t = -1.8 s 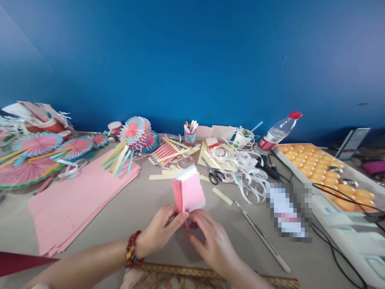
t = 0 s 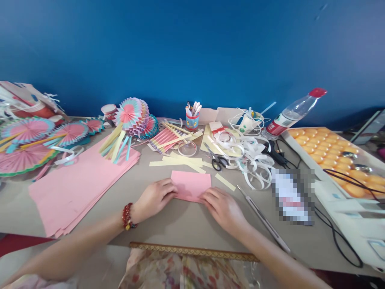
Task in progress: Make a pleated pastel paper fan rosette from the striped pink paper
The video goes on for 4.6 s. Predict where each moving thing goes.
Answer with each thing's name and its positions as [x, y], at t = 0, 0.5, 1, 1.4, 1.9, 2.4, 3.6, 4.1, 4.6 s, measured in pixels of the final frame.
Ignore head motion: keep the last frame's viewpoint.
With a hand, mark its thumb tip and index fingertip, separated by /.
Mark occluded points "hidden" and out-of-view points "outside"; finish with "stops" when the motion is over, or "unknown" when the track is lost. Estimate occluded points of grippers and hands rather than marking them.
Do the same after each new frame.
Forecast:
left hand: [177, 193]/[178, 196] [177, 188]/[176, 192] [177, 189]/[175, 193] [176, 189]/[175, 192] [176, 189]/[175, 194] [176, 191]/[175, 195] [176, 191]/[175, 196] [176, 191]/[175, 196] [170, 193]/[187, 194]
right hand: [205, 199]/[201, 201] [201, 192]/[201, 194] [202, 191]/[201, 193] [202, 191]/[201, 193] [202, 192]/[200, 192] [202, 192]/[201, 192] [207, 193]/[206, 195] [206, 193]/[206, 196] [208, 195]/[199, 193]

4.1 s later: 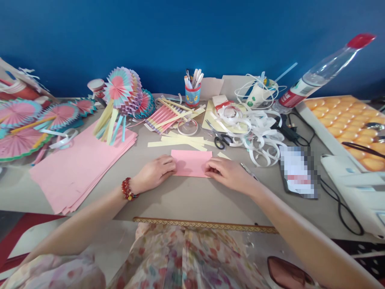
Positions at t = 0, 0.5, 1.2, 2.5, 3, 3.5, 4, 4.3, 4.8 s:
striped pink pleated paper: [191, 164] [191, 163] [192, 164] [190, 164] [189, 156] [200, 159] [195, 166] [194, 166] [193, 170]
left hand: [176, 170]/[175, 176] [170, 173]/[188, 173] [164, 174]/[181, 173] [158, 175]/[167, 169] [193, 191]/[196, 178] [182, 169]/[190, 163] [182, 171]/[188, 167] [182, 176]/[187, 172] [178, 182]/[179, 182]
right hand: [208, 171]/[207, 174] [209, 173]/[201, 172] [216, 179]/[203, 174] [207, 177]/[207, 178] [199, 183]/[199, 181] [209, 185]/[201, 180] [208, 178]/[201, 168] [211, 178]/[203, 176] [214, 185]/[209, 185]

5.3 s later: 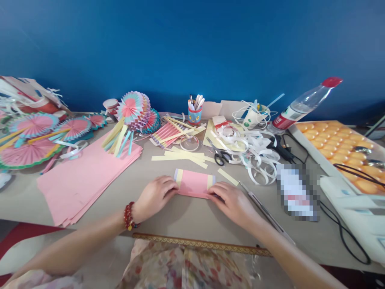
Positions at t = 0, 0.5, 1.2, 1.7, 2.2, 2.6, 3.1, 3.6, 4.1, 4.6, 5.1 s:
left hand: [179, 190]/[179, 191] [178, 184]/[178, 189] [179, 181]/[177, 184] [179, 181]/[176, 185] [180, 182]/[176, 185] [178, 182]/[176, 186] [178, 183]/[176, 186] [178, 183]/[176, 186] [178, 183]/[176, 186] [177, 183]/[176, 186] [177, 183]/[182, 181]

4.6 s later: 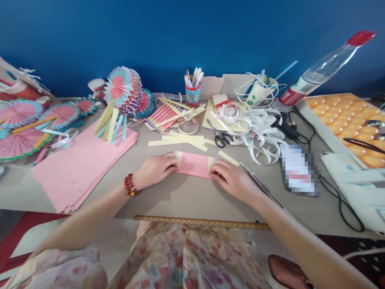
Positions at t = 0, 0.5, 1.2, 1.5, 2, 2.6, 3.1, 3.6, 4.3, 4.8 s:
striped pink pleated paper: [194, 165] [195, 165] [195, 166] [195, 165] [194, 165] [194, 165] [194, 164] [197, 161] [202, 155] [199, 162]
left hand: [176, 167]/[175, 170] [176, 167]/[182, 165] [173, 174]/[188, 172] [172, 185]/[183, 170] [168, 187]/[178, 170] [169, 187]/[177, 168] [169, 187]/[177, 168] [166, 174]/[174, 172] [183, 167]/[191, 161] [184, 168]/[188, 166]
right hand: [213, 173]/[212, 177] [212, 178]/[204, 176] [219, 181]/[207, 176] [226, 184]/[211, 178] [221, 185]/[210, 176] [221, 181]/[210, 176] [218, 176]/[210, 177] [214, 174]/[213, 176] [213, 172]/[204, 161] [216, 172]/[207, 171]

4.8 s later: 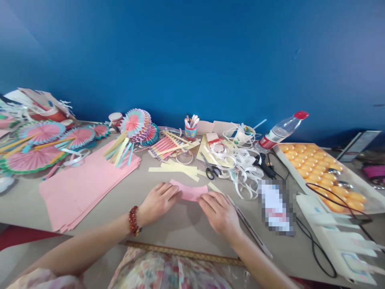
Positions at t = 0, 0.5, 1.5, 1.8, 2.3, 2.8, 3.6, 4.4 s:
left hand: [177, 196]/[181, 194] [172, 201]/[173, 201] [175, 190]/[172, 192] stops
right hand: [204, 203]/[196, 201] [202, 207]/[199, 207] [198, 194]/[199, 198] [198, 194]/[198, 197] [199, 192]/[198, 195] stops

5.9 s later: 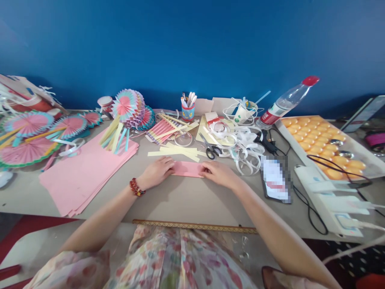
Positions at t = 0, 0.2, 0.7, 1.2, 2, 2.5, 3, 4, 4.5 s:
left hand: [175, 170]/[173, 171] [175, 170]/[173, 171] [175, 170]/[173, 171] [174, 169]/[176, 169] [168, 177]/[180, 172] [165, 184]/[174, 171] [167, 179]/[175, 178] [178, 177]/[182, 174] [177, 174]/[180, 173]
right hand: [201, 173]/[202, 174] [201, 173]/[203, 174] [201, 174]/[202, 174] [201, 174]/[202, 174] [211, 181]/[199, 177] [208, 181]/[201, 176] [202, 178]/[200, 178] [199, 180]/[193, 169] [201, 177]/[198, 178]

